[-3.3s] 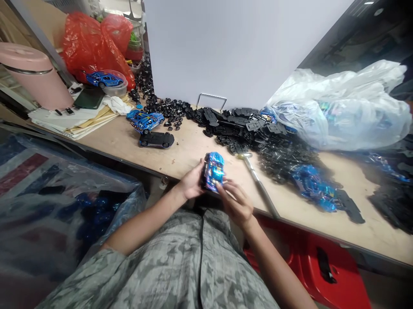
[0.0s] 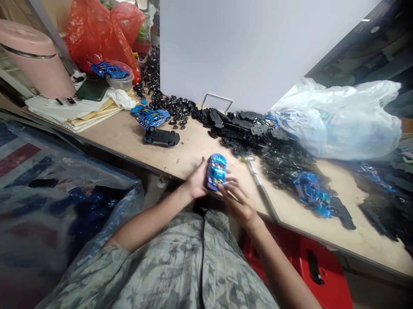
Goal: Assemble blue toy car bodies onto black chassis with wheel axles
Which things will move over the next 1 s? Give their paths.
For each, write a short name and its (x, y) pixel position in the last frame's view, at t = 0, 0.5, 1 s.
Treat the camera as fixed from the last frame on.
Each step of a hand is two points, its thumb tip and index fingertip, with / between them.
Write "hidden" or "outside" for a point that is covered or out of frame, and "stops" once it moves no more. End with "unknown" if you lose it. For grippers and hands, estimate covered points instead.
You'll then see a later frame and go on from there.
left hand: (204, 157)/(229, 165) (224, 172)/(229, 172) (226, 175)/(230, 174)

